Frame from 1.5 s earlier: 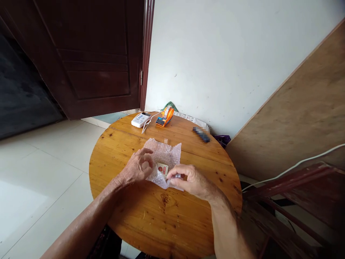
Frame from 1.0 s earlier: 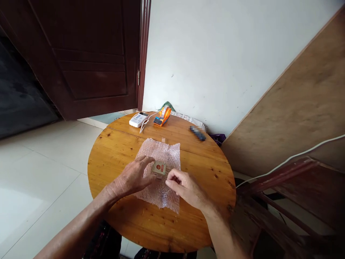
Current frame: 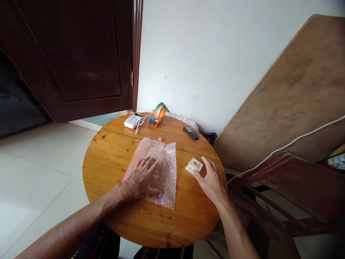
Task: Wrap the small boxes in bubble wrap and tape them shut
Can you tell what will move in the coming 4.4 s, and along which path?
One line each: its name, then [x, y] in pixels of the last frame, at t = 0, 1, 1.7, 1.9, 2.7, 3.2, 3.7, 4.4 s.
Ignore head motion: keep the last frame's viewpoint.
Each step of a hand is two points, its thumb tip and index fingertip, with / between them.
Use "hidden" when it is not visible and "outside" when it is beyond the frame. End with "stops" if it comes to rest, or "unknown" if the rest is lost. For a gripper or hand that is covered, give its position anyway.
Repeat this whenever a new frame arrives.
small cream box with red logo: [194, 166] [195, 166] [195, 166] [195, 166] [170, 162] [156, 165] stops
left hand: [161, 197]/[159, 162] [150, 191]/[149, 172] [168, 204]/[166, 189] [168, 206]/[168, 187] [152, 205]/[153, 192] [152, 203]/[153, 192] [140, 198]/[149, 190] [139, 185]/[141, 190]
right hand: [194, 169]/[198, 157] [165, 158]/[164, 151] [170, 157]/[166, 151] [172, 155]/[168, 148] [174, 167]/[173, 156] [160, 171]/[158, 156] [160, 173]/[160, 156] [170, 172]/[169, 157]

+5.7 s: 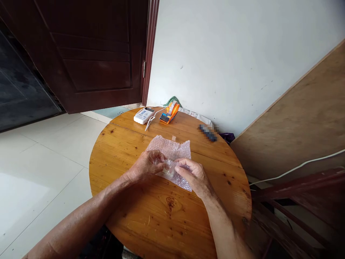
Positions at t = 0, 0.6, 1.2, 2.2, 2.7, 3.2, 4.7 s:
pink bubble wrap sheet: [170, 163] [170, 163] [163, 157] [159, 157] [167, 156] [172, 163] [169, 159]
left hand: [165, 165]/[163, 166] [161, 165]/[164, 162] [164, 163]/[165, 161] [145, 163]/[142, 156] [161, 163]/[160, 163] [165, 168]/[167, 171] [170, 168]/[171, 166]
right hand: [176, 167]/[175, 169] [176, 164]/[180, 168] [168, 170]/[167, 171] [168, 170]/[162, 169] [169, 168]/[164, 164] [184, 170]/[181, 159] [171, 161]/[172, 167]

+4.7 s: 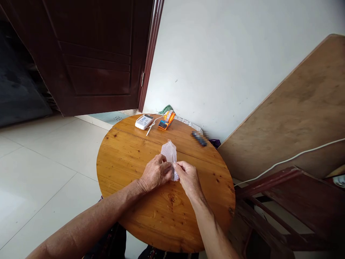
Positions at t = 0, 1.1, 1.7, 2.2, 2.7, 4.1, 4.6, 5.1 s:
pink bubble wrap sheet: [169, 161] [168, 160] [172, 162] [171, 160] [173, 160] [172, 167] [169, 166] [167, 172]
left hand: [170, 169]/[171, 167] [168, 169]/[169, 157] [167, 171]/[175, 160] [168, 169]/[175, 168] [169, 170]/[174, 166] unknown
right hand: [172, 162]/[172, 168] [172, 174]/[169, 168] [171, 157]/[173, 158] [171, 154]/[175, 158] [173, 154]/[172, 152] [171, 169]/[171, 168] [174, 162]/[171, 162] [171, 165]/[168, 168]

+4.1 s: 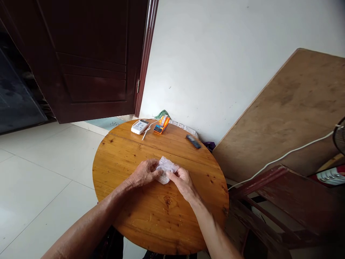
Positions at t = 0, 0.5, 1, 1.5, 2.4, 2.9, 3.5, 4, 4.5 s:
pink bubble wrap sheet: [167, 170] [164, 169] [162, 174] [163, 173] [163, 174] [159, 173] stops
right hand: [166, 172]/[166, 170] [168, 164]/[165, 165] [166, 167]/[163, 171] [168, 157]/[167, 162] [166, 163]/[166, 166] [164, 173]/[159, 172] [161, 172]/[159, 173] [162, 173]/[161, 174] [168, 169]/[163, 169]

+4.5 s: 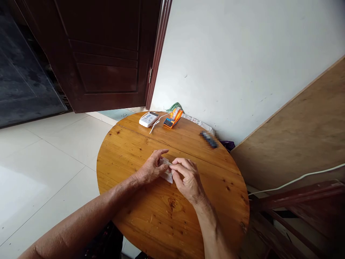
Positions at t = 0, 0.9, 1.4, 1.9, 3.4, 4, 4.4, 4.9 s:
pink bubble wrap sheet: [166, 170] [167, 170] [166, 169] [166, 169] [174, 158] [175, 160] [172, 158] [173, 158]
right hand: [176, 168]/[170, 168] [184, 162]/[179, 165] [186, 160]/[183, 164] [185, 162]/[181, 163] [187, 134]/[187, 139] [177, 156]/[177, 149] [191, 160]/[188, 149] [183, 158]/[180, 158]

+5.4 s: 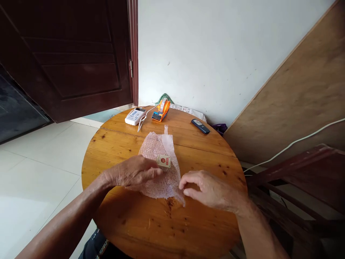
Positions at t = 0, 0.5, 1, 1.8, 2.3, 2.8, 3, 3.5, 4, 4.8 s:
small cream box with red logo: [164, 162] [164, 162] [165, 162] [213, 166] [213, 166] [213, 166] [213, 166] [206, 164] [176, 157] [163, 163]
left hand: [162, 171]/[155, 180] [157, 178]/[152, 175] [168, 193]/[159, 173] [165, 192]/[160, 173] [163, 197]/[155, 179] [183, 192]/[182, 167] [186, 198]/[184, 171] [186, 198]/[183, 174] [164, 172]/[171, 166] [149, 162]/[157, 160]
right hand: [186, 188]/[182, 194] [186, 171]/[185, 167] [167, 166]/[166, 158] [167, 170]/[156, 165] [177, 163]/[176, 157] [185, 163]/[178, 155] [189, 161]/[180, 155] [201, 163]/[202, 155] [172, 157]/[173, 151] [168, 171]/[163, 156]

